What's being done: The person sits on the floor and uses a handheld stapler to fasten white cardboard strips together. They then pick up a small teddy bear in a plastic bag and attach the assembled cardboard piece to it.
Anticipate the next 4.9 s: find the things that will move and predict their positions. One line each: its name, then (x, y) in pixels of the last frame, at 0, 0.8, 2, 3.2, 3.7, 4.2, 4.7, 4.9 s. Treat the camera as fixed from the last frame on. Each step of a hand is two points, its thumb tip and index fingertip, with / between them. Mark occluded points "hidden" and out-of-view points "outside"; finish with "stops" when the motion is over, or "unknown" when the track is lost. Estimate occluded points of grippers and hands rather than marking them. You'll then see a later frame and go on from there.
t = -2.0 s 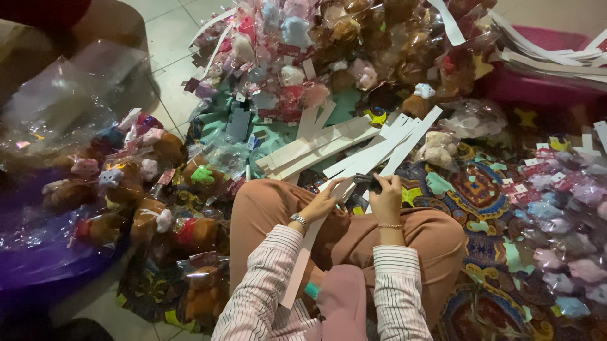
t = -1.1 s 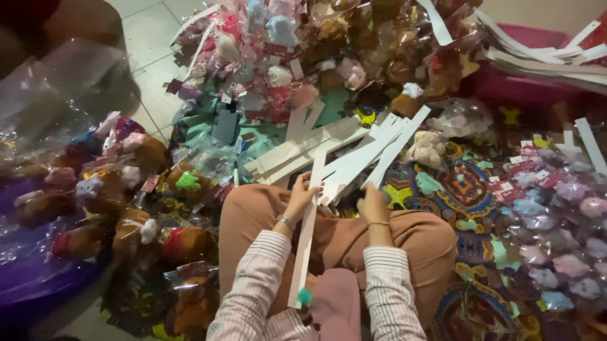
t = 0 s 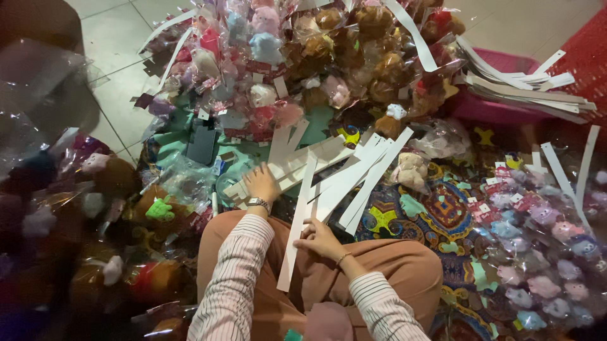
stack of beige cardboard strips: (289, 170) (243, 160) (331, 131) (349, 143) stops
small bunch of white cardboard strips: hidden hidden hidden (312, 142) (343, 167) (331, 238) (307, 252) (301, 255)
left hand: (274, 192)/(263, 162) (237, 189)/(217, 159) (316, 155)/(307, 134) (300, 171)/(305, 179) (347, 186)/(350, 189) (327, 219)/(323, 206) (297, 236)/(284, 222) (300, 243)/(287, 222)
right hand: (294, 243)/(303, 222) (335, 197)/(348, 197) (328, 196)/(334, 195) (322, 198)/(331, 197) (319, 211)/(323, 206) (339, 263)/(338, 245) (310, 278)/(316, 272) (306, 280)/(313, 281)

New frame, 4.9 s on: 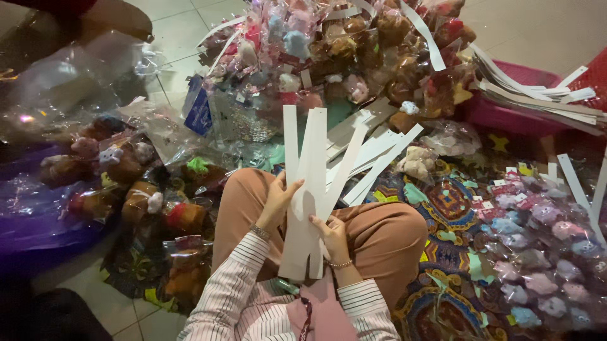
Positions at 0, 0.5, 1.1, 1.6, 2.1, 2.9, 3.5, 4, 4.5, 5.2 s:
black handheld stapler: hidden hidden hidden hidden hidden (371, 165) (373, 163) (370, 165) (365, 168) (359, 176)
small bunch of white cardboard strips: (307, 194) (306, 190) (295, 181) (295, 143) (269, 152) (301, 205) stops
left hand: (307, 180)/(299, 167) (309, 184)/(298, 174) (303, 171)/(299, 166) (304, 141)/(302, 137) (291, 136)/(297, 113) (330, 185)/(323, 176) (337, 180)/(336, 172) stops
right hand: (309, 216)/(314, 219) (309, 220)/(314, 221) (318, 206)/(324, 206) (365, 168)/(377, 166) (351, 190)/(357, 191) (369, 170)/(377, 170) (370, 168)/(377, 167) (367, 170)/(373, 169) (361, 174)/(367, 171) (361, 178)/(366, 168)

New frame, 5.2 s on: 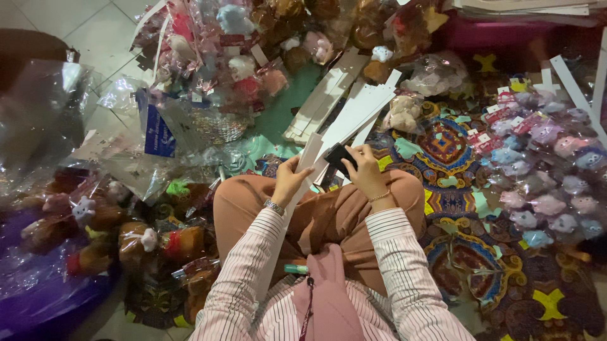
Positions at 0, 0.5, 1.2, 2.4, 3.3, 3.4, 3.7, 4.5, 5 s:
black handheld stapler: (340, 158) (356, 157) (380, 123) (337, 144) (346, 150) (337, 155) (344, 155) (349, 120) (338, 126)
small bunch of white cardboard strips: (285, 212) (284, 213) (281, 212) (291, 205) (295, 203) (298, 203) (300, 199) (291, 198) (294, 197)
left hand: (317, 169)/(312, 160) (316, 171)/(308, 162) (299, 160)/(297, 160) (314, 161)/(307, 156) (318, 157)/(309, 154) (324, 154)/(315, 151) (328, 153)/(319, 149) (311, 151)/(304, 145) (315, 149)/(308, 144)
right hand: (342, 160)/(345, 148) (360, 157)/(358, 147) (382, 118)/(384, 111) (342, 154)/(340, 138) (348, 153)/(339, 140) (344, 150)/(334, 141) (343, 150)/(329, 143) (353, 123)/(353, 110) (340, 133)/(338, 121)

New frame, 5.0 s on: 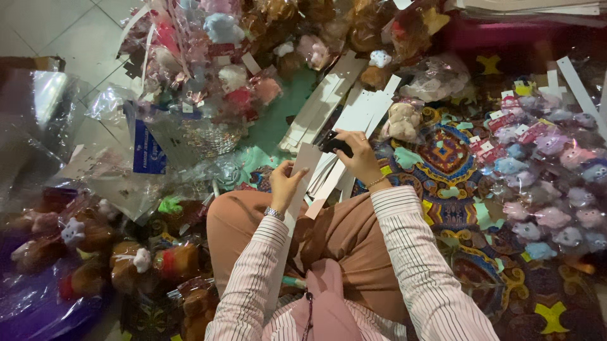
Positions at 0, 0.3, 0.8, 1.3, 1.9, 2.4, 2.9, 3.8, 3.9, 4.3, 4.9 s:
black handheld stapler: (334, 145) (331, 150) (331, 159) (334, 156) (344, 146) (335, 166) (379, 130) (336, 143) stops
small bunch of white cardboard strips: (289, 221) (289, 221) (288, 222) (287, 221) (296, 214) (292, 217) (283, 216) (291, 204) stops
left hand: (311, 170)/(303, 164) (311, 170)/(303, 164) (311, 171)/(304, 165) (314, 169)/(306, 165) (321, 161)/(314, 156) (315, 166)/(309, 161) (297, 160)/(296, 155) (310, 162)/(310, 156) (309, 162)/(309, 155) (308, 164)/(310, 156) (305, 169)/(312, 152)
right hand: (336, 151)/(334, 140) (331, 156)/(329, 145) (329, 169)/(332, 155) (338, 157)/(336, 144) (348, 150)/(350, 140) (335, 164)/(321, 154) (385, 126)/(381, 117) (337, 152)/(337, 140) stops

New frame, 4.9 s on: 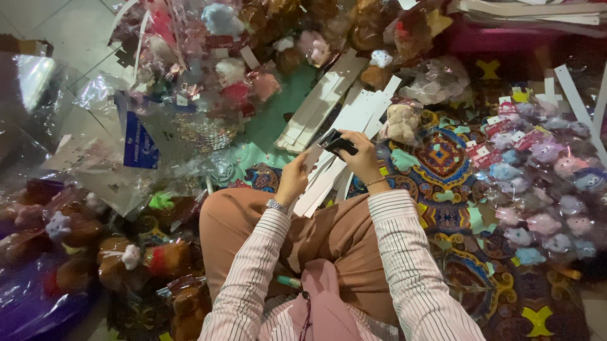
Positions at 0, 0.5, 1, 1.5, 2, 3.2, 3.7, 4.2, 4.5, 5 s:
small bunch of white cardboard strips: (288, 204) (288, 204) (288, 204) (289, 203) hidden (294, 202) (293, 208) (299, 210) (316, 201) (347, 153)
left hand: (302, 168)/(311, 151) (305, 165)/(311, 148) (304, 166)/(311, 149) (305, 163)/(312, 146) (308, 165)/(317, 146) (309, 176)/(312, 161) (309, 179)/(309, 165) (316, 173)/(310, 157) (320, 207)/(315, 189) (315, 201)/(315, 184)
right hand: (336, 149)/(339, 140) (337, 151)/(337, 141) (333, 154)/(335, 142) (332, 157)/(331, 145) (326, 162)/(331, 142) (346, 148)/(348, 137) (358, 161)/(359, 160) (324, 164)/(325, 158) (352, 136)/(353, 135) (381, 120)/(389, 117)

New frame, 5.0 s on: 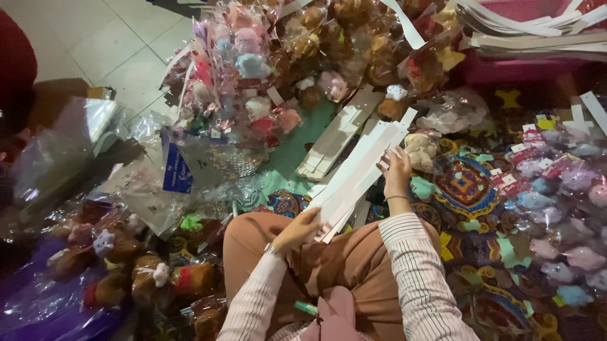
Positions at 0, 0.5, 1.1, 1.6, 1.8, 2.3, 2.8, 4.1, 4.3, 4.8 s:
pile of white cardboard strips: (361, 170) (363, 164) (362, 163) (362, 166) (359, 167) (356, 170) (350, 164) stops
single white cardboard strip: hidden hidden hidden hidden hidden hidden (363, 173) (350, 132) (314, 162) (257, 183)
left hand: (324, 225)/(326, 209) (343, 234)/(323, 202) (335, 215)/(335, 193) (332, 207)/(333, 197) (319, 199)/(324, 191) (321, 193)/(317, 186) (336, 210)/(339, 202) (319, 199)/(320, 198) (311, 197)/(316, 195) (281, 204)/(277, 198)
right hand: (388, 149)/(396, 146) (360, 165)/(373, 165) (369, 162)/(377, 162) (363, 169)/(372, 170) (364, 169)/(373, 166) (353, 179)/(358, 179) (360, 177)/(362, 178) (357, 161)/(351, 162) (323, 192)/(325, 178) (347, 188)/(349, 181)

